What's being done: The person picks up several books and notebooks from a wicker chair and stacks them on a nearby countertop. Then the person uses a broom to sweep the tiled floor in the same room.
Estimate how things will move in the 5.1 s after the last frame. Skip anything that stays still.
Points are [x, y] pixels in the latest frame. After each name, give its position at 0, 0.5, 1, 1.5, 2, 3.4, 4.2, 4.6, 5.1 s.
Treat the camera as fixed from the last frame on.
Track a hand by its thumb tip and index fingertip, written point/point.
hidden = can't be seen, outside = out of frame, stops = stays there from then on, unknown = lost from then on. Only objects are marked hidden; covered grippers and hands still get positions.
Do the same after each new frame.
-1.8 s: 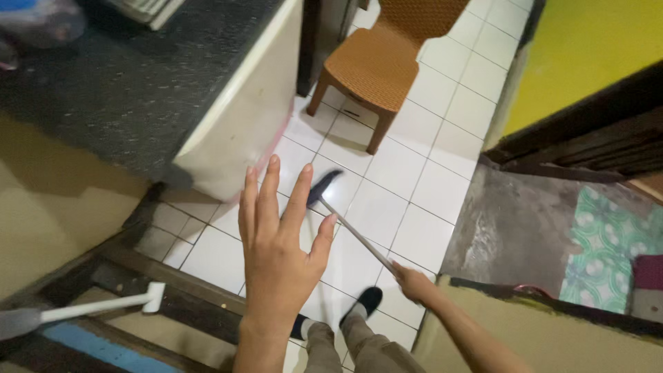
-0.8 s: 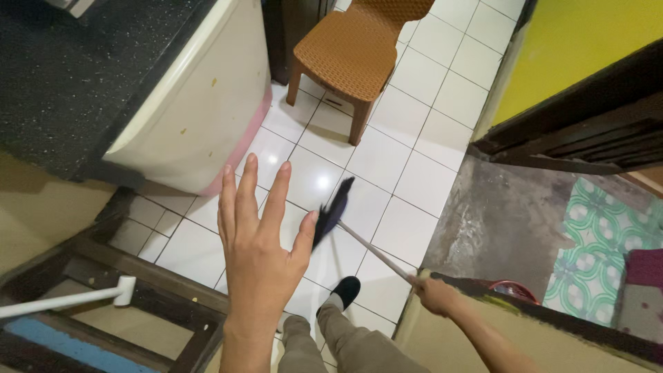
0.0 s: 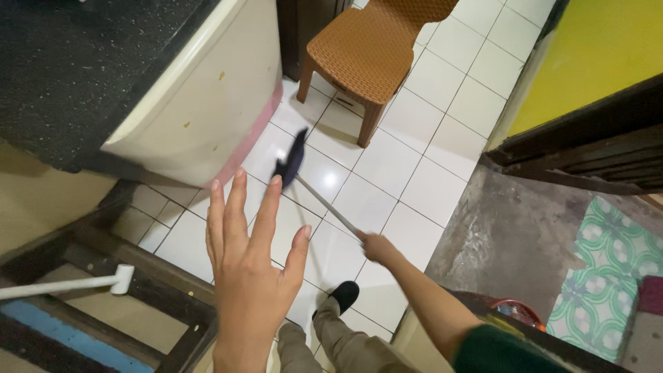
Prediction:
broom with dark bristles and grey handle: [310, 189] [352, 217] [290, 152] [378, 258] [290, 194] [310, 156] [315, 165] [331, 183] [434, 239]
left hand: [306, 233]/[279, 182] [318, 241]/[294, 190] [316, 238]/[295, 187] [307, 268]/[287, 216] [282, 284]/[260, 227] [361, 224]/[347, 177] [359, 221]/[343, 172] [364, 226]/[348, 178] [445, 217]/[441, 167]
right hand: [363, 246]/[356, 230] [417, 277]/[410, 262] [329, 200]/[322, 188] [437, 331]/[430, 315] [332, 249]/[324, 231] [348, 207]/[343, 196] [367, 222]/[360, 207] [391, 235]/[381, 223] [487, 310]/[482, 296]

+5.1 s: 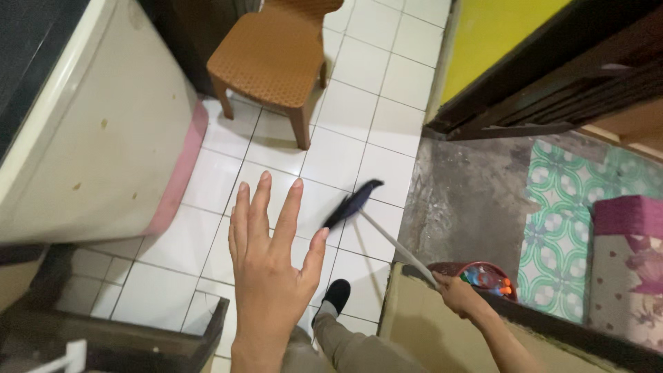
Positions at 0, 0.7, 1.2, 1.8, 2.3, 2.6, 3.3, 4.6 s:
broom with dark bristles and grey handle: [377, 227] [363, 107] [367, 193] [367, 103] [374, 191] [387, 208] [393, 192] [304, 229]
left hand: [322, 235]/[299, 185] [359, 159]/[356, 109] [365, 140]/[366, 92] [359, 144]/[358, 95] [366, 146]/[366, 100] [369, 149]/[372, 102] [366, 184]/[364, 138] [226, 310]/[183, 269]
right hand: [438, 285]/[433, 271] [374, 148]/[373, 144] [392, 270]/[389, 253] [377, 162]/[378, 154] [397, 264]/[397, 253] [412, 269]/[412, 258] [413, 255]/[416, 258] [378, 276]/[366, 261]

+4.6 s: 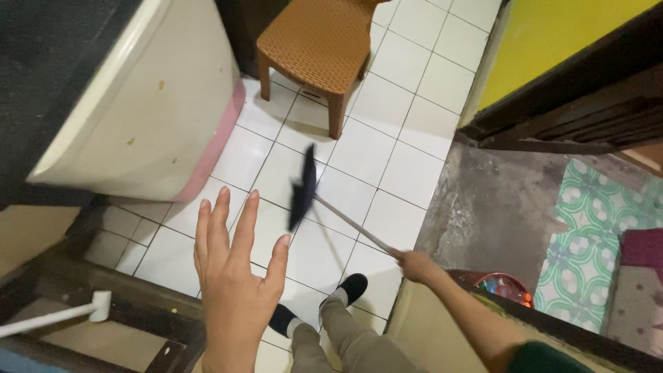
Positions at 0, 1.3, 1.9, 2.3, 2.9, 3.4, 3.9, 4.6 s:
broom with dark bristles and grey handle: [333, 209] [372, 254] [222, 237] [322, 254] [252, 209] [282, 230] [312, 230] [309, 209]
left hand: [285, 242]/[256, 197] [238, 318]/[204, 272] [230, 344]/[195, 298] [240, 342]/[211, 297] [232, 342]/[200, 296] [229, 336]/[197, 287] [237, 333]/[203, 286] [273, 291]/[241, 247]
right hand: [399, 263]/[389, 247] [429, 315]/[420, 300] [286, 281]/[277, 265] [395, 314]/[383, 296] [304, 265]/[295, 244] [342, 293]/[332, 275] [374, 298]/[367, 283] [378, 261]/[367, 248]

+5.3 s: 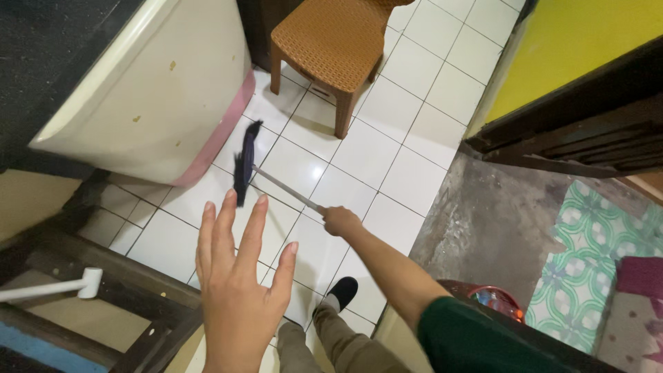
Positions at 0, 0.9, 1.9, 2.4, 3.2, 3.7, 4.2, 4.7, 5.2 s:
broom with dark bristles and grey handle: [269, 178] [312, 204] [330, 261] [141, 303] [317, 297] [224, 201] [299, 229] [298, 214] [248, 163]
left hand: [292, 249]/[264, 202] [295, 260]/[266, 212] outside/[86, 369] outside outside outside/[98, 341] [196, 299]/[148, 252] [255, 250]/[224, 200] [266, 243]/[238, 195]
right hand: [329, 222]/[319, 209] [374, 264]/[368, 251] [422, 308]/[409, 292] [225, 315]/[218, 303] [390, 359]/[385, 343] [278, 243]/[274, 233] [365, 294]/[360, 279] [366, 284]/[362, 268] [303, 217]/[298, 204]

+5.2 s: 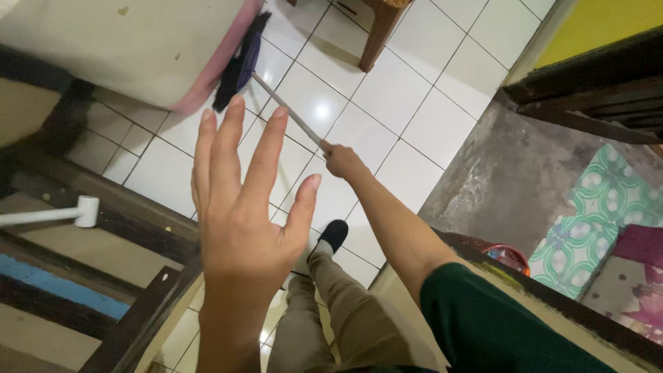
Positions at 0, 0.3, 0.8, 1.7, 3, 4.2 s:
broom with dark bristles and grey handle: [268, 90] [320, 155] [281, 113] [372, 157] [326, 122] [336, 122]
left hand: [313, 182]/[283, 119] [308, 189]/[280, 125] [302, 204]/[264, 144] [345, 211]/[322, 144] [308, 80]/outside [364, 61]/outside
right hand: [327, 156]/[321, 141] [386, 233]/[381, 217] [351, 179]/[342, 163] [428, 233]/[424, 221] [391, 214]/[389, 198] [379, 194]/[372, 178]

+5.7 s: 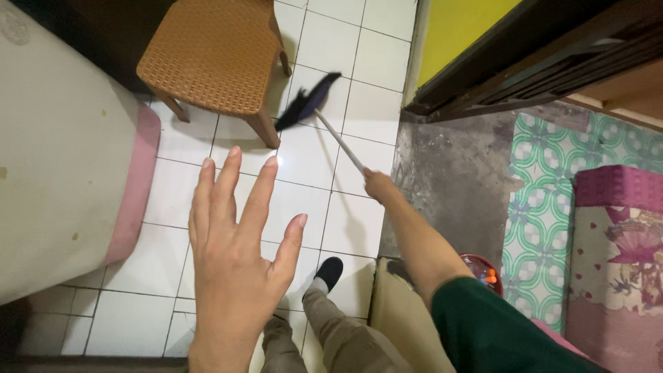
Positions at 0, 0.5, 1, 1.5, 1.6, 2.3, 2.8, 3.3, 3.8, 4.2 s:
broom with dark bristles and grey handle: [327, 125] [383, 220] [324, 133] [361, 215] [335, 210] [203, 206] [269, 241] [167, 206] [297, 269] [198, 248]
left hand: [298, 221]/[273, 164] [327, 218]/[308, 159] [327, 215]/[306, 157] [293, 220]/[261, 162] [278, 224]/[241, 166] [152, 313]/[69, 272] [106, 348]/[15, 310] outside outside outside
right hand: [366, 180]/[363, 168] [429, 287]/[425, 274] [358, 197]/[356, 184] [419, 284]/[412, 268] [411, 284]/[402, 268] [275, 242]/[264, 229] [361, 290]/[349, 276] [236, 244]/[228, 231] [371, 334]/[360, 316] [272, 293]/[260, 276]

